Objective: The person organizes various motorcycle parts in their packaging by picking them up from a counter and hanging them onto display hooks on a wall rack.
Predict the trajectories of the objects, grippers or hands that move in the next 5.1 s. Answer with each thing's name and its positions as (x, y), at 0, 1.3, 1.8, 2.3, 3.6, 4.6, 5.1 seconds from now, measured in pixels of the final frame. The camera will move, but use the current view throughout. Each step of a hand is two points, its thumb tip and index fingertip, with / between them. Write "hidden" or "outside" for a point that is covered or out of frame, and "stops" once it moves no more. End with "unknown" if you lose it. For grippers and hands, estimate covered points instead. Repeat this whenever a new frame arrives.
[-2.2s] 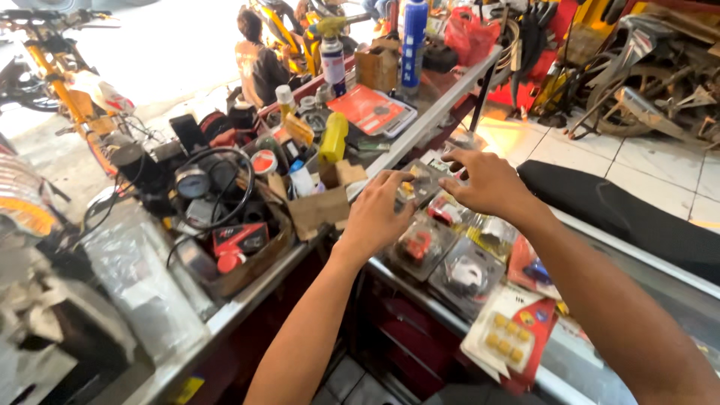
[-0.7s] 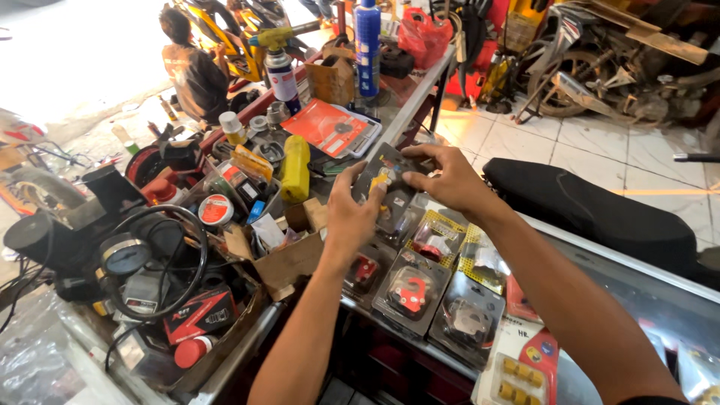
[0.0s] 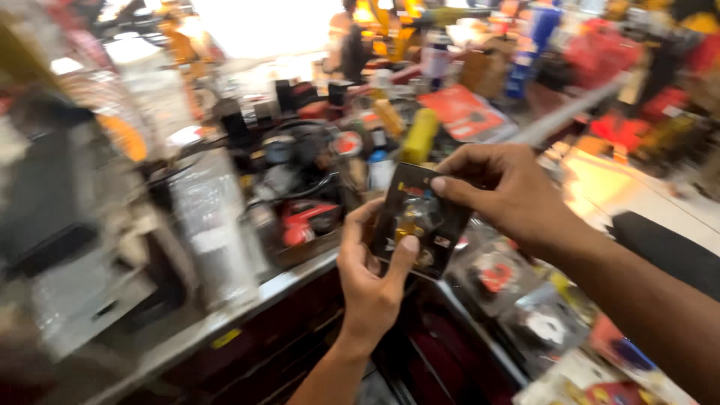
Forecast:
left hand: (412, 237)/(391, 201) outside outside unknown
right hand: (438, 188)/(433, 184) outside unknown

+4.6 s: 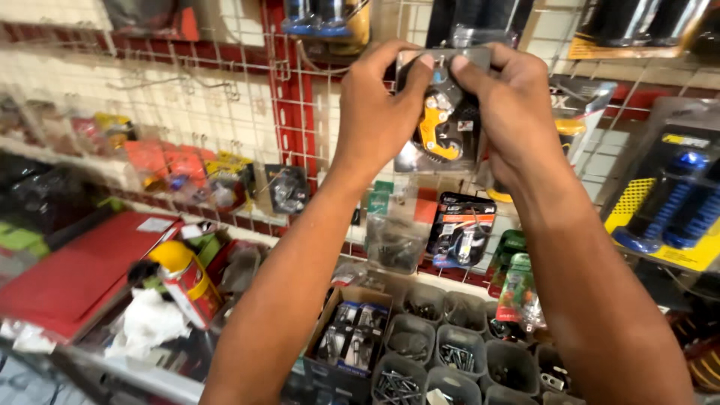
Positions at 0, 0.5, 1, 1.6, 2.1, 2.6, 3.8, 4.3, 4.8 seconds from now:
black blister pack with gold hook: (441, 113) (422, 105) (417, 120) (420, 107) (416, 106) (418, 109) stops
left hand: (429, 60)/(425, 58) (413, 54)/(416, 54) (413, 79)/(399, 83) (415, 77)/(389, 87) (412, 113)/(405, 76) (415, 118)/(411, 80) (405, 161)/(397, 109) (403, 145)/(402, 88) (404, 149)/(401, 93)
right hand: (453, 56)/(446, 61) (438, 55)/(430, 57) (436, 89)/(441, 84) (436, 100)/(452, 69) (415, 128)/(434, 77) (428, 131)/(435, 80) (423, 158)/(442, 99) (422, 158)/(444, 104) (421, 160)/(443, 106)

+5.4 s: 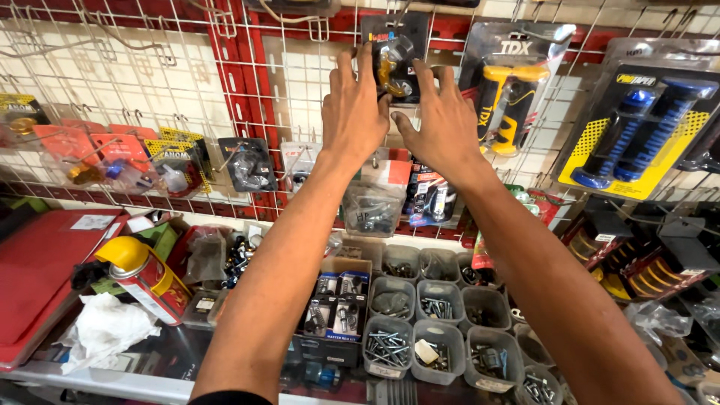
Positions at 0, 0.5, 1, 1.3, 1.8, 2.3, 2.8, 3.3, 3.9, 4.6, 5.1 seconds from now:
left hand: (381, 104)/(363, 45) (390, 95)/(374, 27) (394, 83)/(383, 19) (395, 87)/(379, 28) (396, 93)/(376, 34) (393, 106)/(369, 49) (408, 176)/(391, 124) (551, 283)/(560, 225) outside outside unknown
right hand: (400, 121)/(419, 61) (396, 124)/(414, 61) (402, 123)/(419, 59) (401, 126)/(419, 61) (401, 127)/(417, 65) (400, 143)/(419, 85) (418, 202)/(426, 159) (559, 304)/(576, 252) outside unknown

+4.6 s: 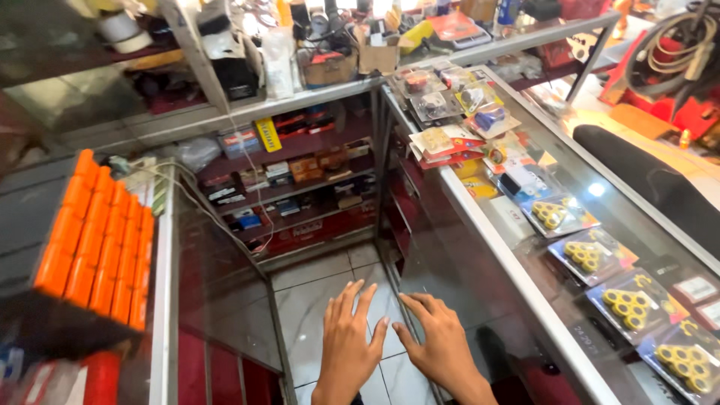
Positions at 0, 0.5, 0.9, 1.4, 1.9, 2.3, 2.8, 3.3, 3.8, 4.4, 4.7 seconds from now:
black MSX blister pack with blue hook: hidden (455, 76) (455, 76) (455, 76) (455, 76) (486, 106) (491, 110) (500, 82) (514, 107) (516, 257) (482, 300)
left hand: (385, 322)/(372, 289) (390, 252)/(383, 227) (394, 188)/(393, 165) (412, 103)/(412, 81) (466, 95)/(460, 86) (488, 116)/(473, 111) (497, 118)/(482, 109) (501, 92)/(492, 72) (507, 98)/(513, 95) (525, 241)/(542, 255) (501, 294)/(493, 311)
right hand: (398, 328)/(403, 297) (393, 252)/(402, 229) (401, 184)/(411, 167) (420, 129)/(429, 113) (460, 85)/(470, 80) (502, 100)/(510, 98) (502, 111)/(509, 112) (518, 82)/(531, 75) (536, 117)/(553, 105) (533, 290)/(564, 291) (494, 338)/(532, 356)

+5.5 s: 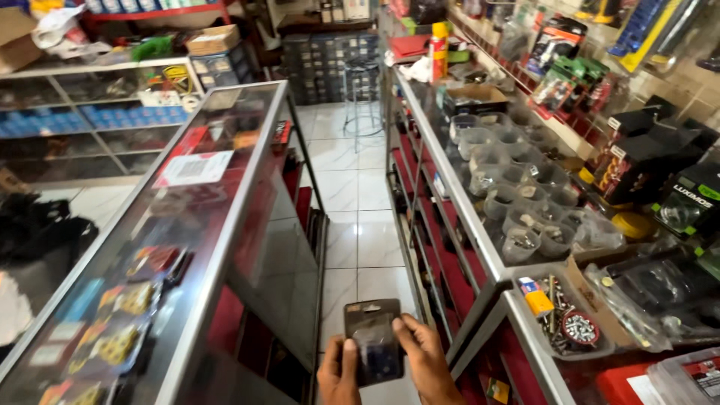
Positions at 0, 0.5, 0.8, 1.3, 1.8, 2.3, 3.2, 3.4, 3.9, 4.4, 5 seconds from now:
black MSX blister pack with blue hook: (375, 342) (437, 257) (440, 211) (427, 129) (443, 104) (463, 81) outside outside outside outside outside
left hand: (348, 338)/(356, 343) (430, 257)/(427, 254) (428, 206)/(429, 212) (413, 123)/(418, 130) (432, 91)/(435, 98) (470, 59)/(470, 62) outside outside outside outside outside
right hand: (396, 319)/(381, 326) (460, 248)/(449, 253) (460, 206)/(450, 209) (446, 128)/(438, 132) (461, 106)/(454, 110) (479, 89)/(478, 91) outside outside outside outside outside

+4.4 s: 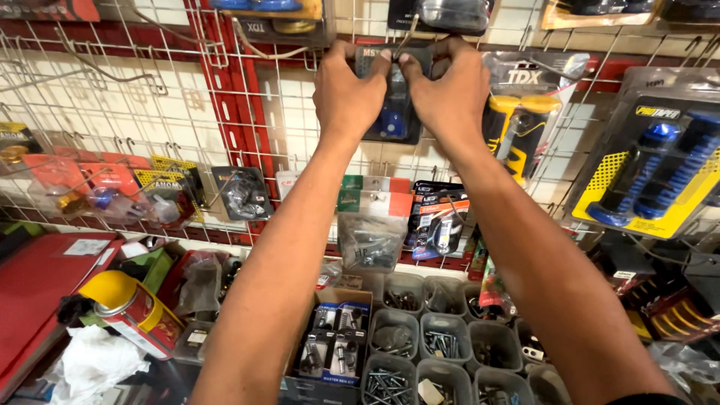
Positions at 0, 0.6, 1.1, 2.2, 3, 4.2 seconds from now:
left hand: (386, 54)/(361, 58) (388, 84)/(356, 67) (387, 87)/(353, 65) (379, 101)/(353, 90) (371, 132)/(343, 112) outside
right hand: (404, 57)/(427, 58) (423, 89)/(422, 94) (419, 101)/(419, 90) (417, 119)/(417, 113) (437, 147)/(449, 123) outside

